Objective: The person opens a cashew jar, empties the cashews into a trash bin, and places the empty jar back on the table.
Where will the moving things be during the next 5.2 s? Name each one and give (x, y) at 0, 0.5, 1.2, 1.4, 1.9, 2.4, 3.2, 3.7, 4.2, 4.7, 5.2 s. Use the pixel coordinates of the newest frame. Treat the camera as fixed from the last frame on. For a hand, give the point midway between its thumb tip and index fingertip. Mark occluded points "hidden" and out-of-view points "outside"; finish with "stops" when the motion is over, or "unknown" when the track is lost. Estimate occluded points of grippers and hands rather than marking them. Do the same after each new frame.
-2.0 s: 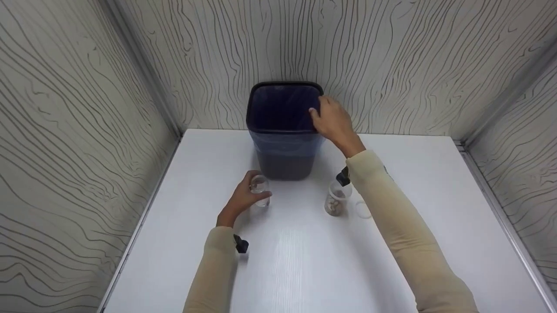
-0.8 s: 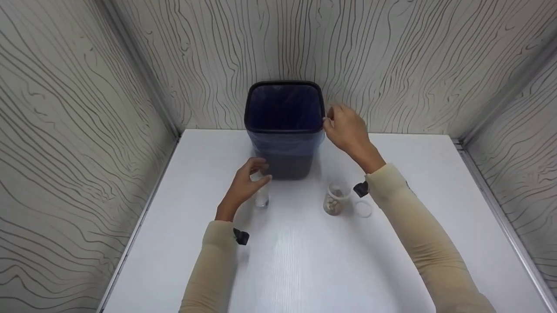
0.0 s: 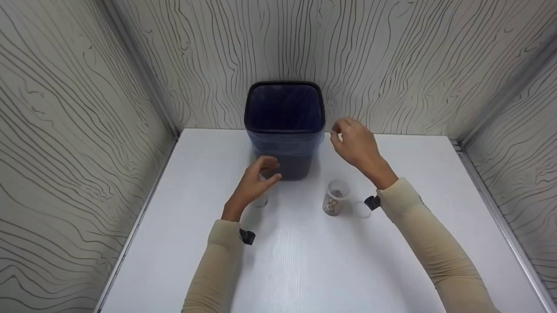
left hand: (285, 176) (295, 178) (308, 186) (313, 188) (323, 194) (330, 199) (338, 202) (341, 202) (342, 203) (340, 204) (337, 200)
right hand: (341, 140) (342, 152) (343, 172) (344, 175) (345, 182) (345, 187) (340, 193) (341, 194) (340, 196) (339, 196) (335, 190)

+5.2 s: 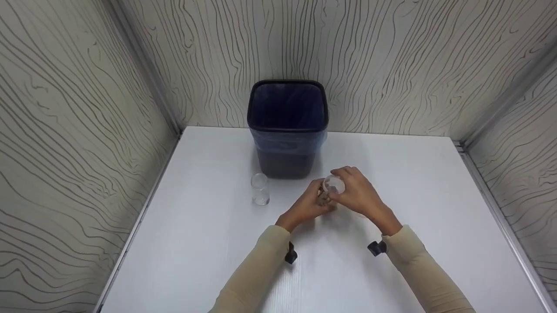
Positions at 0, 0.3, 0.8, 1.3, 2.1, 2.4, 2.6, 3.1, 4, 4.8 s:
clear plastic jar of cashews: (328, 193) (324, 190) (318, 187) (315, 186) (312, 185) stops
clear round jar lid: (334, 185) (330, 182) (326, 179) (324, 179) (321, 178) (322, 178) (322, 178) (321, 177) stops
left hand: (339, 200) (337, 196) (330, 195) (326, 193) (323, 190) (323, 190) (324, 191) (324, 193) (322, 196) (319, 192)
right hand: (337, 190) (333, 187) (329, 183) (328, 174) (325, 178) (324, 178) (324, 178) (325, 179) (322, 181) (324, 174)

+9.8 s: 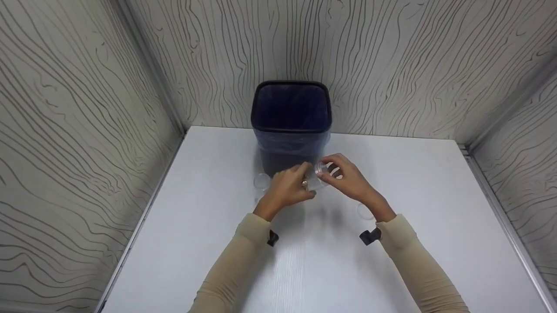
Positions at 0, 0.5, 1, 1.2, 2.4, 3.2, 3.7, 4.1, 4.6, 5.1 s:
clear round jar lid: (322, 172) (322, 172) (322, 173) (321, 171) (323, 173) (322, 171) (322, 171) (323, 171) (329, 169) (335, 169)
right hand: (325, 175) (325, 179) (325, 179) (325, 175) (328, 175) (326, 178) (326, 176) (328, 175) (334, 174) (338, 174)

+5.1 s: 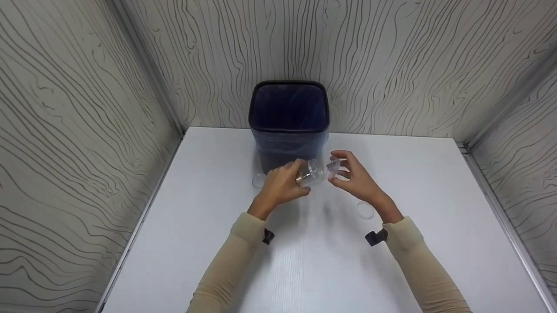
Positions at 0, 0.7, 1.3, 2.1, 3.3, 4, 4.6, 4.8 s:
clear plastic jar of cashews: (308, 174) (308, 171) (305, 170) (301, 165) (295, 154) (290, 146) (286, 142) (284, 140)
clear round jar lid: (333, 169) (340, 170) (337, 175) (338, 182) (339, 192) (337, 199) (336, 204) (337, 205)
left hand: (313, 184) (312, 182) (311, 180) (307, 175) (301, 163) (297, 156) (293, 151) (292, 149)
right hand: (336, 174) (339, 178) (340, 181) (341, 190) (342, 200) (341, 206) (341, 210) (342, 211)

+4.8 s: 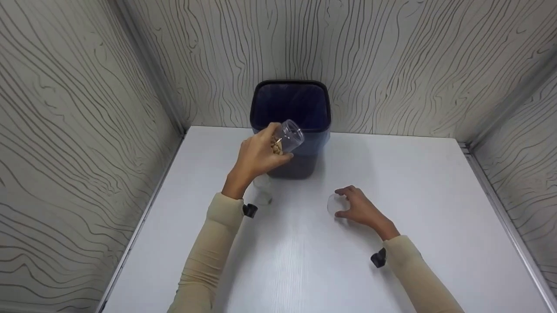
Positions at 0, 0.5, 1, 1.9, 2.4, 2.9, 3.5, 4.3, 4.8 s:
clear plastic jar of cashews: (285, 139) (281, 134) (277, 130) (269, 122) (265, 120) (261, 117) (258, 114) (253, 111) (251, 110)
left hand: (293, 149) (290, 146) (285, 141) (278, 134) (274, 131) (270, 129) (267, 126) (262, 122) (260, 121)
right hand: (343, 211) (343, 212) (342, 213) (341, 211) (343, 200) (347, 179) (348, 153) (341, 124) (334, 116)

